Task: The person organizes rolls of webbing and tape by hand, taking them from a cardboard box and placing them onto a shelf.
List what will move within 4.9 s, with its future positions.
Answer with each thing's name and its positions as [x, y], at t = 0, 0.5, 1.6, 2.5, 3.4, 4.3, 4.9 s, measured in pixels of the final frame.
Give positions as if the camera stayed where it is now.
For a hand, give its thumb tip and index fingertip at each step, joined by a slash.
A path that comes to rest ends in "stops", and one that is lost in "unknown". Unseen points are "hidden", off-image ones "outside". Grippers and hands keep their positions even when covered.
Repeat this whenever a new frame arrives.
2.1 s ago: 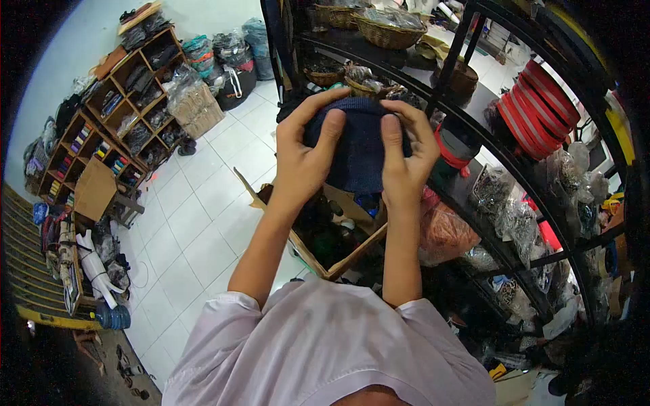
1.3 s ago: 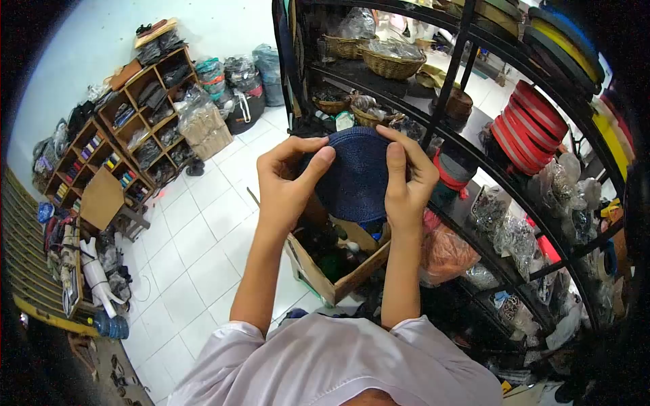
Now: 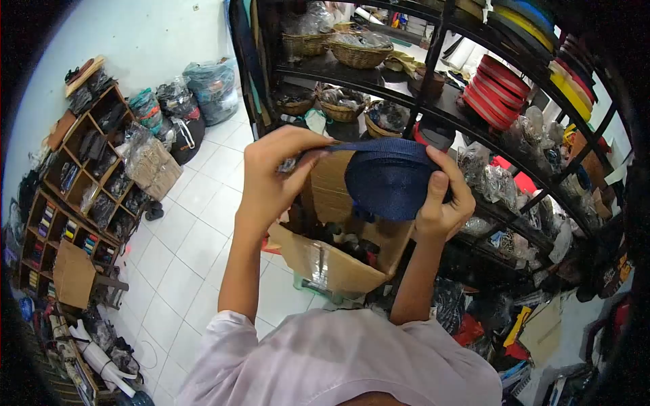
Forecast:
navy blue webbing roll: [389, 181] [488, 155] hidden [506, 163] [515, 184] [527, 166] [499, 162]
left hand: [326, 159]/[332, 136] [462, 148]/[458, 135] unknown
right hand: [437, 165]/[433, 147] [521, 159]/[512, 143] unknown

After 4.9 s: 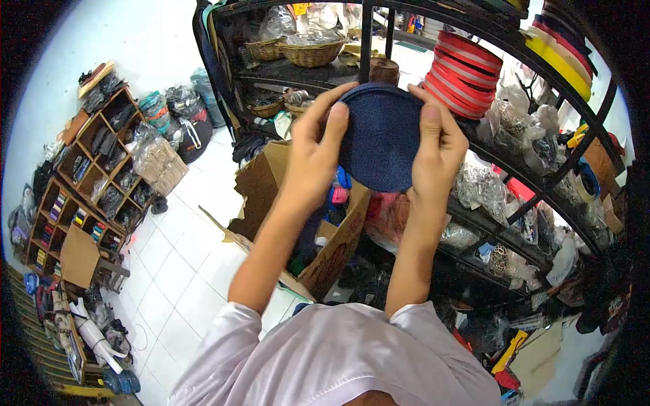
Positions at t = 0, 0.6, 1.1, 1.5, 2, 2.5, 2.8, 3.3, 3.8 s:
navy blue webbing roll: [382, 137] [395, 104] [400, 136] [375, 162] [384, 146] [424, 156] [421, 152] [418, 130] [394, 93]
left hand: [347, 102]/[354, 90] [341, 88]/[337, 70] [365, 122]/[353, 96] [376, 123]/[375, 105] [339, 103]/[366, 100] [410, 118]/[421, 116] [375, 76]/[380, 77] [367, 85]/[380, 51] [370, 77]/[374, 51]
right hand: [431, 103]/[413, 91] [443, 97]/[447, 81] [432, 133]/[447, 118] [410, 142]/[423, 120] [374, 167]/[435, 135] [404, 175]/[441, 153] [419, 162]/[438, 145] [402, 138]/[451, 104] [377, 97]/[420, 85]

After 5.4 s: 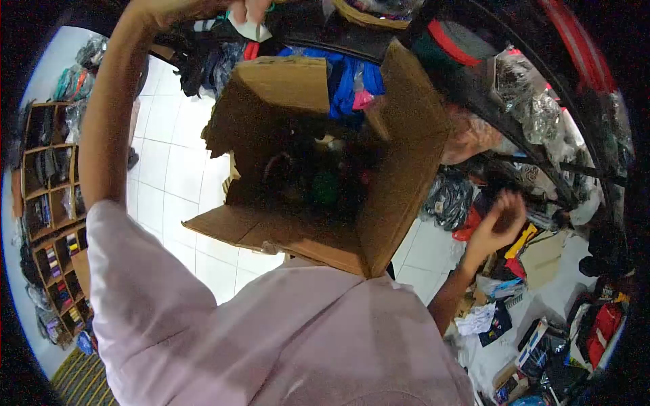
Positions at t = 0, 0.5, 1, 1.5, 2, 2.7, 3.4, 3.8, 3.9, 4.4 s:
green webbing roll: [325, 187] [343, 178] [361, 170] [378, 162] [568, 66] [551, 41] outside outside outside hidden
left hand: outside [303, 174]/[303, 175] [308, 175]/[317, 163] [348, 202]/[395, 147] unknown
right hand: [503, 200]/[516, 194] [386, 285]/[391, 282] [405, 271]/[412, 268] [396, 216]/[421, 172] [577, 125]/[592, 99] [573, 97]/[580, 67] unknown

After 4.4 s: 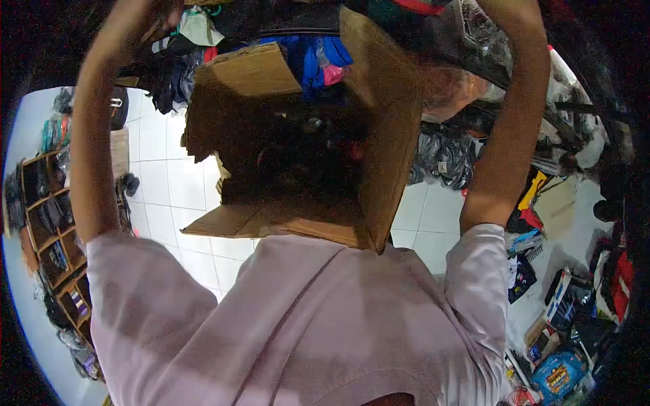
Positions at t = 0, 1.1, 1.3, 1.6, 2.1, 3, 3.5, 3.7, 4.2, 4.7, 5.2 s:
tan webbing roll: hidden hidden hidden [287, 152] [173, 154] hidden outside outside outside [155, 394] [88, 317]
left hand: outside [301, 217]/[308, 218] [277, 207]/[287, 209] [263, 159]/[305, 129] [113, 181]/[157, 88] unknown

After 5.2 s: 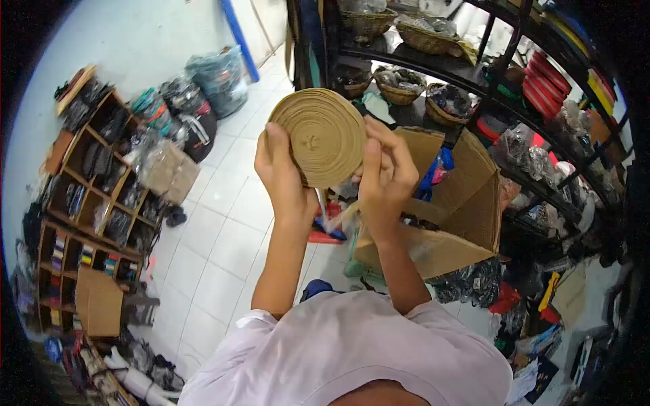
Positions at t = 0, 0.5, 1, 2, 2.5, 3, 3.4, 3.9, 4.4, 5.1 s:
tan webbing roll: [317, 138] [324, 95] [398, 128] [475, 119] [543, 131] [531, 114] [531, 109] [522, 106] [513, 103] [510, 95]
left hand: [271, 119]/[290, 113] [295, 82]/[324, 82] [370, 118]/[387, 117] [465, 101]/[484, 76] [488, 83]/[487, 45] [501, 90]/[507, 69] [502, 86]/[507, 66] [501, 82]/[502, 63] [497, 81]/[500, 59] [494, 83]/[502, 57]
right hand: [366, 142]/[362, 126] [320, 118]/[343, 81] [389, 145]/[428, 124] [485, 141]/[492, 136] [544, 135]/[549, 139] [532, 120]/[540, 118] [539, 115]/[538, 109] [531, 108]/[531, 107] [516, 110]/[525, 106] [506, 90]/[530, 90]

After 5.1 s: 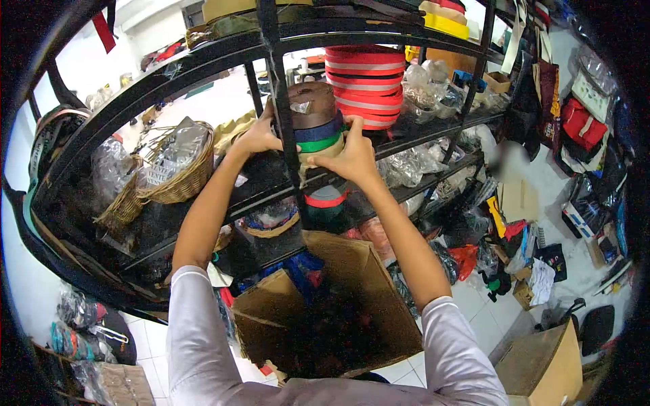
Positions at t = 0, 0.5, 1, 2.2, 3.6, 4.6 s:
maroon webbing roll with cream stripe: hidden hidden hidden [329, 351] [401, 119] [356, 113]
brown webbing roll: [311, 105] [311, 104] [311, 104] [311, 104] [310, 102] [300, 78]
left hand: [294, 152]/[285, 99] [289, 148]/[264, 89] [302, 323]/[308, 324] [317, 360]/[331, 336] [297, 124]/[272, 71] [302, 96]/[289, 74]
right hand: [313, 158]/[346, 121] [310, 159]/[346, 120] [408, 228]/[406, 202] [409, 323]/[417, 287] [425, 149]/[427, 119] [384, 136]/[376, 104]

